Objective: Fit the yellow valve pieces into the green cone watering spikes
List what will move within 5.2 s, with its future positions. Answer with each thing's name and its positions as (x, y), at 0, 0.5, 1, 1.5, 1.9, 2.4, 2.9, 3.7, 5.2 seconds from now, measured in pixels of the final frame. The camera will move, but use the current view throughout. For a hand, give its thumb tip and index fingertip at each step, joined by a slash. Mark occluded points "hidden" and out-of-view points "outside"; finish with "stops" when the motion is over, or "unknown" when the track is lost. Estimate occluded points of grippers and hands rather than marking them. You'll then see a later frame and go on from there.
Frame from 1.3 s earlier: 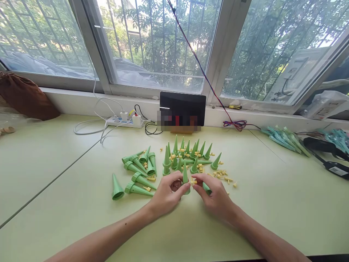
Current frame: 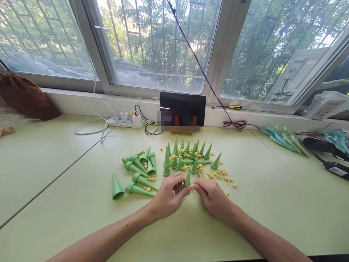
green cone watering spike: (188, 180) (185, 180) (186, 181) (189, 186) (192, 189) (187, 182) (187, 184) (185, 181) (190, 185)
left hand: (192, 186)/(183, 193) (190, 176)/(182, 186) (190, 178)/(179, 188) (192, 185)/(182, 197) (193, 192)/(181, 199) (190, 180)/(179, 189) (190, 183)/(178, 192) (190, 177)/(182, 188) (192, 188)/(182, 196)
right hand: (195, 184)/(195, 195) (193, 187)/(191, 182) (194, 187)/(191, 186) (196, 185)/(200, 197) (196, 186)/(203, 198) (193, 186)/(190, 182) (194, 187)/(192, 193) (194, 186)/(191, 183) (195, 183)/(198, 195)

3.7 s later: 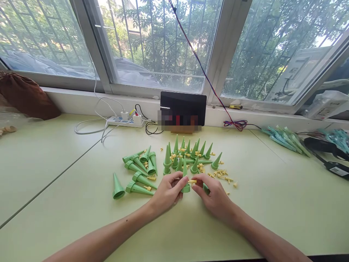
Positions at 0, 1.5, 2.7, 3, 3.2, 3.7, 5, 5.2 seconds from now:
green cone watering spike: (185, 180) (190, 185) (189, 184) (189, 183) (188, 182) (185, 180) (190, 186) (191, 187)
left hand: (190, 176)/(182, 187) (192, 187)/(182, 196) (191, 184)/(180, 194) (191, 185)/(181, 193) (192, 182)/(180, 191) (190, 175)/(184, 188) (193, 186)/(183, 196) (193, 191)/(183, 199)
right hand: (194, 185)/(192, 183) (196, 183)/(199, 195) (195, 187)/(196, 196) (196, 187)/(197, 196) (195, 184)/(194, 191) (195, 186)/(191, 182) (196, 184)/(203, 197) (195, 185)/(203, 198)

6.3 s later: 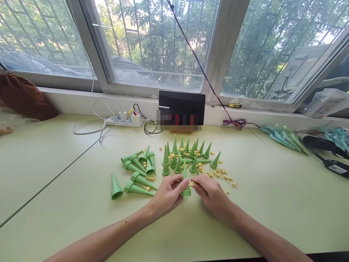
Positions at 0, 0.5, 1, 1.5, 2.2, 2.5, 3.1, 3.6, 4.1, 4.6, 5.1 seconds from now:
left hand: (191, 179)/(181, 190) (191, 184)/(180, 193) (191, 180)/(180, 190) (188, 174)/(185, 187) (189, 176)/(185, 190) (192, 179)/(185, 192) (194, 184)/(183, 194) (195, 186)/(188, 196) (194, 185)/(187, 194) (193, 188)/(191, 191) (190, 190)/(194, 189)
right hand: (194, 184)/(189, 187) (194, 186)/(197, 196) (193, 184)/(192, 189) (193, 187)/(190, 182) (194, 187)/(191, 187) (194, 187)/(195, 192) (196, 185)/(202, 197) (195, 184)/(204, 196) (195, 185)/(198, 194) (194, 185)/(196, 192) (192, 189)/(192, 191)

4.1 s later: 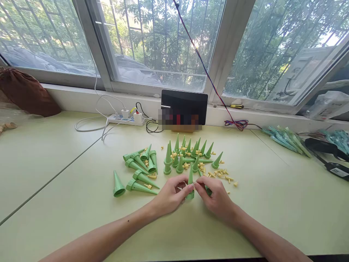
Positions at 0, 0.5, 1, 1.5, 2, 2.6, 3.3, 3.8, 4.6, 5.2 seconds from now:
left hand: (196, 185)/(188, 193) (194, 188)/(192, 190) (191, 189)/(195, 188) (187, 189)/(196, 188) (187, 188)/(196, 189) (187, 188)/(196, 189) (190, 189)/(195, 188) (192, 191)/(192, 184) (189, 187)/(191, 173) (189, 186)/(189, 171)

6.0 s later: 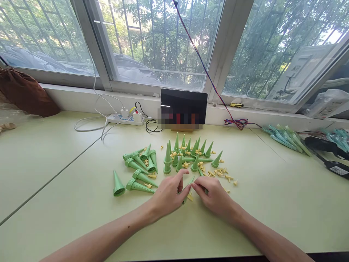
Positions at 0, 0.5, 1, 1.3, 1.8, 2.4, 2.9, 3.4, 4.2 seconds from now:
small yellow valve cap: (161, 147) (161, 147) (161, 147) (161, 147) (161, 147) (159, 143) (157, 141) (180, 163) (192, 184)
left hand: (189, 184)/(190, 176) (189, 191)/(191, 186) (189, 181)/(186, 184) (185, 179)/(175, 193) (184, 182)/(174, 195) (154, 148)/(155, 149) (159, 144)/(158, 145) (174, 166)/(179, 165) (190, 186)/(189, 190)
right hand: (194, 183)/(200, 195) (195, 181)/(201, 192) (195, 181)/(202, 193) (201, 173)/(203, 183) (209, 162)/(208, 167) (204, 167)/(202, 172) (201, 170)/(200, 176) (198, 173)/(194, 177) (193, 183)/(194, 191)

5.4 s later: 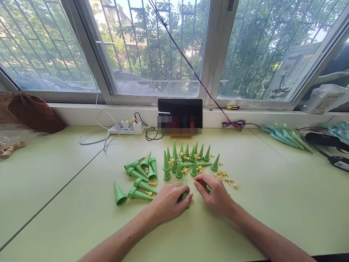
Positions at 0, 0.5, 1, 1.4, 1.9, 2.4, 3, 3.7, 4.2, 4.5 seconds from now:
green cone watering spike: (185, 194) (186, 188) (183, 181) (183, 181) (184, 182) stops
yellow cross-shaped valve: (191, 199) (194, 196) (191, 180) (191, 180) (192, 181) stops
left hand: (189, 194)/(188, 199) (189, 195)/(192, 194) (189, 190)/(186, 175) (188, 189)/(188, 176) (187, 191)/(190, 177) (188, 192)/(192, 178) (187, 192)/(192, 179) stops
right hand: (197, 182)/(196, 187) (199, 180)/(197, 183) (202, 181)/(199, 184) (204, 180)/(199, 180) (201, 181)/(197, 181) (197, 183)/(193, 183) (196, 184)/(192, 185) (196, 183)/(193, 185) (194, 185)/(194, 189) (195, 183)/(196, 192)

